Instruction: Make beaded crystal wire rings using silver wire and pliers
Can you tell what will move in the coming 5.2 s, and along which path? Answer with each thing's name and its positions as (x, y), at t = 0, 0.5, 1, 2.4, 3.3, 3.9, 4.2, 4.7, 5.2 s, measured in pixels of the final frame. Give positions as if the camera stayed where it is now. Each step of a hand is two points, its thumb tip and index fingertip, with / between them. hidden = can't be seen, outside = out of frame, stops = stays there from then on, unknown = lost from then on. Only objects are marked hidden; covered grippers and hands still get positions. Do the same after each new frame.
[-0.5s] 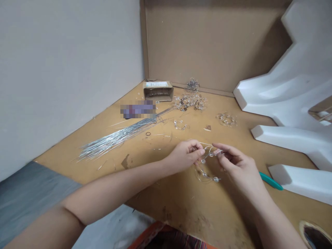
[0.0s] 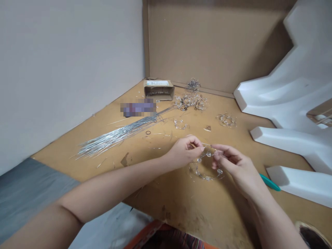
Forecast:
left hand: (205, 149)/(201, 150) (210, 149)/(202, 150) (207, 150)/(202, 153) (204, 149)/(201, 148) (203, 152)/(205, 154) (201, 153)/(201, 154) (201, 154)/(202, 154) (202, 155)/(202, 155) (204, 159)/(203, 160)
right hand: (215, 154)/(212, 148) (215, 154)/(213, 150) (212, 154)/(210, 151) (212, 152)/(212, 146) (210, 154)/(210, 153) (207, 155)/(210, 154) (207, 157)/(210, 152) (209, 157)/(208, 155) (208, 159)/(208, 150)

